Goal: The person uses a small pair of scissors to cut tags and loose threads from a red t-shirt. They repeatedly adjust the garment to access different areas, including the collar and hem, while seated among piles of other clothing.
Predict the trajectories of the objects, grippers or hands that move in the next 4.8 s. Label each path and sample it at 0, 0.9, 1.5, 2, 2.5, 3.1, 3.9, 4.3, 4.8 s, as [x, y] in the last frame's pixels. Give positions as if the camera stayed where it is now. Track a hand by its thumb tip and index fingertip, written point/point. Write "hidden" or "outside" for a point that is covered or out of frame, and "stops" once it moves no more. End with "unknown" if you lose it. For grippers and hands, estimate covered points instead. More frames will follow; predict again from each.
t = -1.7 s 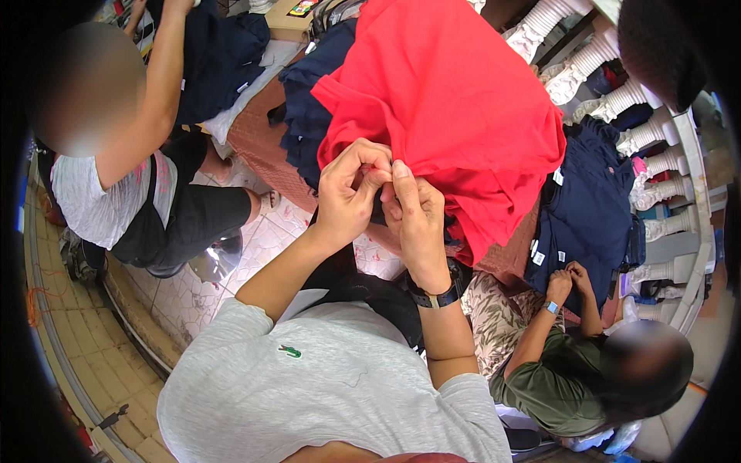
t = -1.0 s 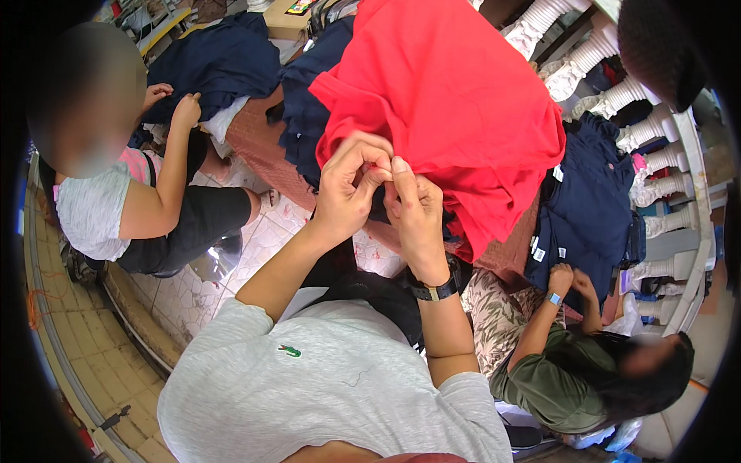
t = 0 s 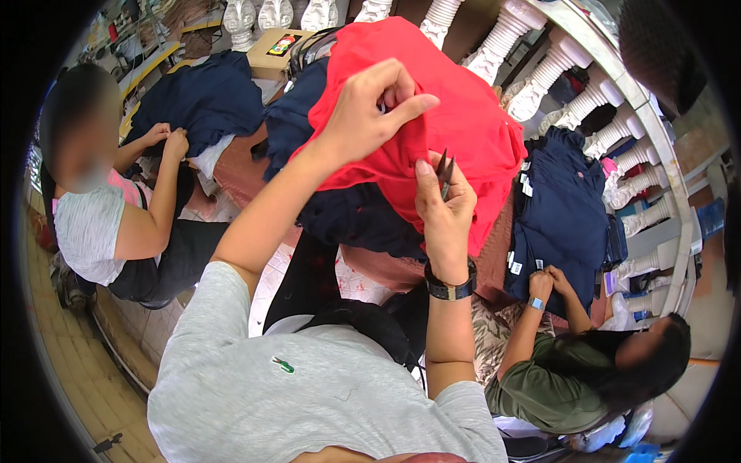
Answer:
small black thread scissors: [445, 176] [465, 183] [457, 192] [471, 187] [465, 191] [463, 193] stops
left hand: [417, 103]/[409, 93] [434, 152]/[436, 144] [435, 158]/[438, 158] [433, 155]/[435, 151] [425, 154]/[426, 150] [427, 156]/[423, 154] [420, 164]/[421, 151] [426, 158]/[430, 147] [440, 161]/[430, 161]
right hand: [422, 164]/[418, 159] [449, 166]/[445, 159] [437, 172]/[438, 167] [449, 174]/[445, 166] [441, 175]/[441, 169] [438, 178]/[438, 171] [440, 180]/[443, 172] [438, 179]/[441, 172] [450, 184]/[449, 174]

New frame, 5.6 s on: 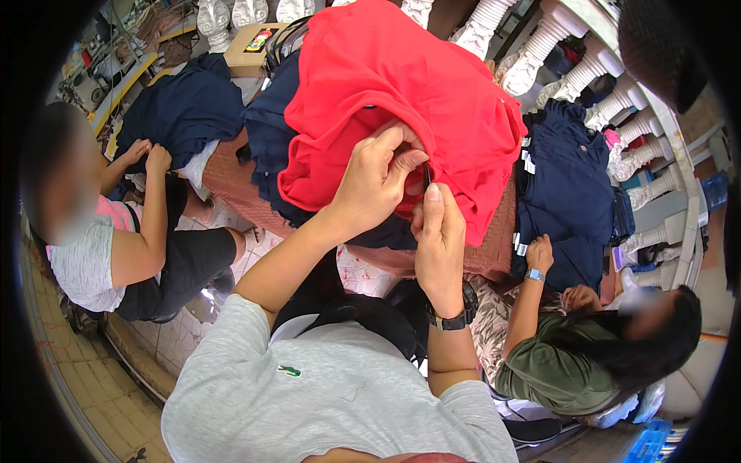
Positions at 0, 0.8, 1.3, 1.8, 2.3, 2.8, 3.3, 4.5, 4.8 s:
red t-shirt: [403, 98] [401, 100] [403, 93] [401, 87] [404, 91] [401, 103] [370, 72] [409, 62] [401, 33]
small black thread scissors: [427, 181] [434, 171] [459, 177] [456, 165] [473, 162] [446, 186] [483, 143] [586, 59] [541, 24]
left hand: [424, 152]/[415, 154] [421, 156]/[416, 154] [411, 136]/[422, 130] [437, 144]/[453, 124] [423, 150]/[417, 137] [397, 164]/[386, 169] [333, 18]/outside [240, 39]/[275, 27] outside
right hand: [433, 188]/[420, 212] [433, 179]/[422, 202] [427, 167]/[443, 154] [437, 162]/[431, 159] [445, 145]/[443, 147] [416, 172]/[422, 175] [439, 128]/[473, 94] [553, 55]/[557, 48] outside/[484, 18]

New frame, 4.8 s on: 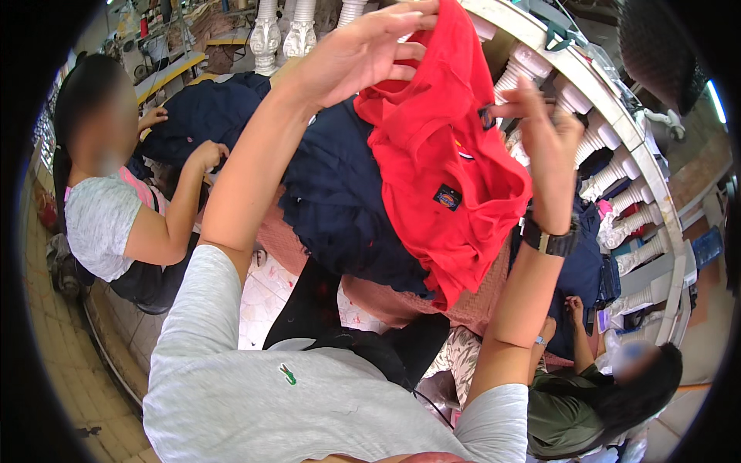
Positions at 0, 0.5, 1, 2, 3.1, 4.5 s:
red t-shirt: [452, 110] [456, 118] [442, 126] [417, 108] [489, 108] [445, 131]
small black thread scissors: [546, 111] [519, 147] [519, 205] [454, 117] hidden [522, 194]
left hand: [423, 21]/[455, 13] [448, 140]/[446, 76] [394, 265]/[387, 265] [401, 112]/[375, 82] outside [443, 174]/[437, 161]
right hand: [521, 77]/[507, 103] [497, 127]/[500, 142] [512, 188]/[509, 199] [427, 129]/[439, 117] [674, 96]/[661, 78] [506, 178]/[510, 182]

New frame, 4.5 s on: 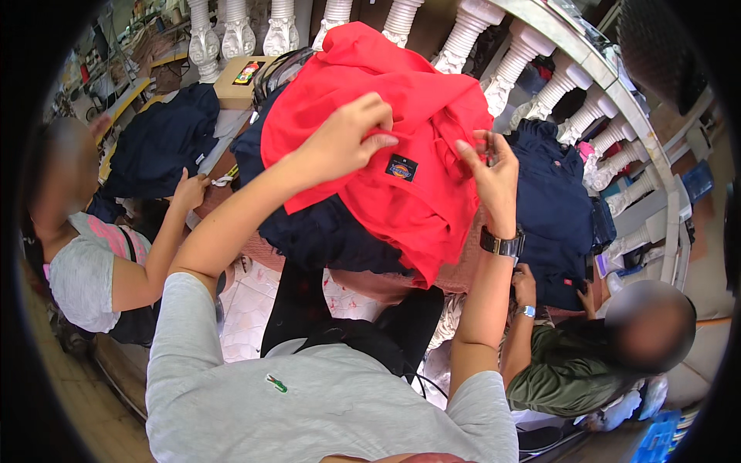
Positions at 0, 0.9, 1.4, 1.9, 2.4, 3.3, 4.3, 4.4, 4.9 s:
red t-shirt: [388, 98] [380, 90] [403, 105] [404, 116] [390, 132] stops
small black thread scissors: [489, 152] [511, 152] [503, 135] [538, 133] [455, 192] [446, 197] stops
left hand: [393, 146]/[383, 134] [441, 108]/[435, 106] [409, 57]/[414, 59] [295, 32]/[318, 26] [387, 176]/[393, 148] [404, 161]/[389, 148] [390, 178]/[373, 159] [384, 174]/[371, 167] [375, 175]/[365, 161]
right hand: [467, 136]/[474, 140] [479, 129]/[484, 132] [480, 117]/[477, 118] [518, 134]/[519, 120] [426, 177]/[437, 168] [417, 179]/[434, 171] stops

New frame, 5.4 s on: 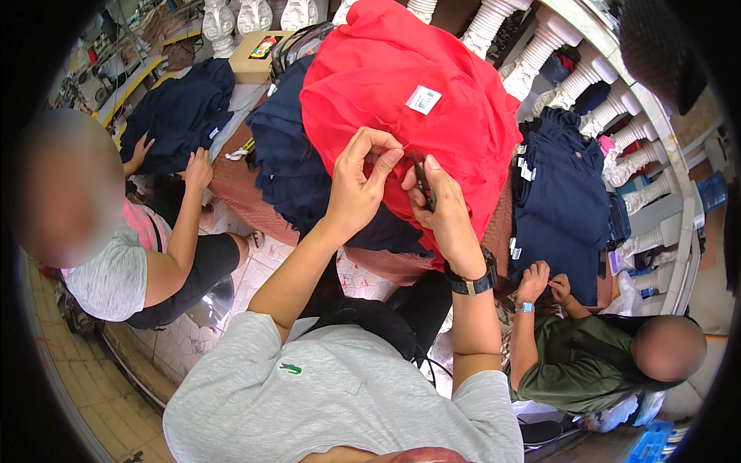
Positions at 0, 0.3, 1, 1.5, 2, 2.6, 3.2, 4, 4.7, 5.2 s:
red t-shirt: [410, 106] [409, 105] [407, 106] [404, 108] [404, 106] [404, 106] [405, 92] [409, 99] stops
small black thread scissors: [423, 182] [419, 176] [430, 181] [410, 177] [458, 167] [454, 168] [486, 185] [483, 143] [494, 152] [464, 143]
left hand: [397, 151]/[394, 150] [401, 156]/[399, 153] [405, 153]/[396, 138] [395, 155]/[392, 155] [379, 153]/[375, 145] [399, 161]/[371, 152] [365, 133]/[367, 120] [428, 130]/[422, 123] [410, 123]/[407, 119] [409, 117]/[409, 120]
right hand: [435, 159]/[407, 187] [428, 151]/[405, 182] [438, 157]/[419, 189] [415, 154]/[398, 184] [432, 161]/[437, 175] [432, 166]/[441, 150] [463, 160]/[472, 156] [461, 125]/[461, 128] [480, 126]/[473, 128] [476, 135]/[449, 138]

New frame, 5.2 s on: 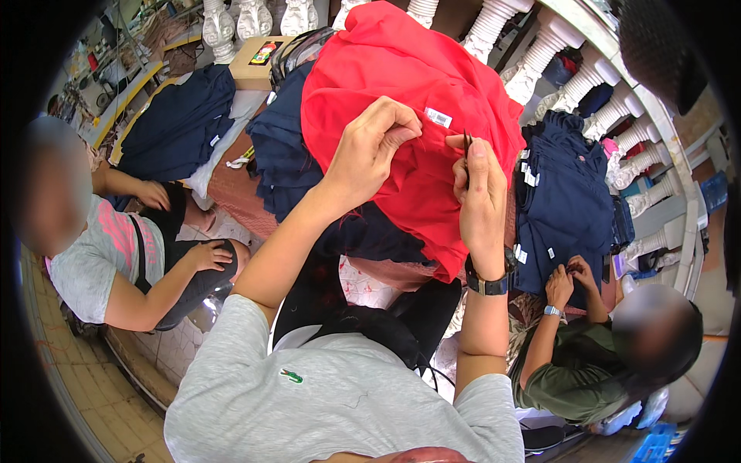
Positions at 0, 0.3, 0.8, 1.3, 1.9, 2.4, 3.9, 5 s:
red t-shirt: [411, 104] [412, 104] [409, 104] [407, 103] [401, 106] [403, 106] [421, 119] [418, 122]
small black thread scissors: [467, 153] [426, 181] [425, 173] [443, 163] [484, 20] [460, 56] [492, 162] [453, 139]
left hand: [411, 126]/[410, 129] [408, 128]/[409, 131] [410, 137]/[408, 142] [329, 116]/[328, 104] [362, 64]/[359, 44] [338, 34]/[349, 18] [454, 123]/[454, 113] [422, 115]/[414, 115]
right hand: [479, 145]/[452, 147] [444, 163]/[412, 186] [434, 145]/[414, 168] [405, 155]/[432, 126] [443, 25]/[436, 15] [426, 44]/[440, 15] [460, 154]/[478, 143] [439, 136]/[444, 132]

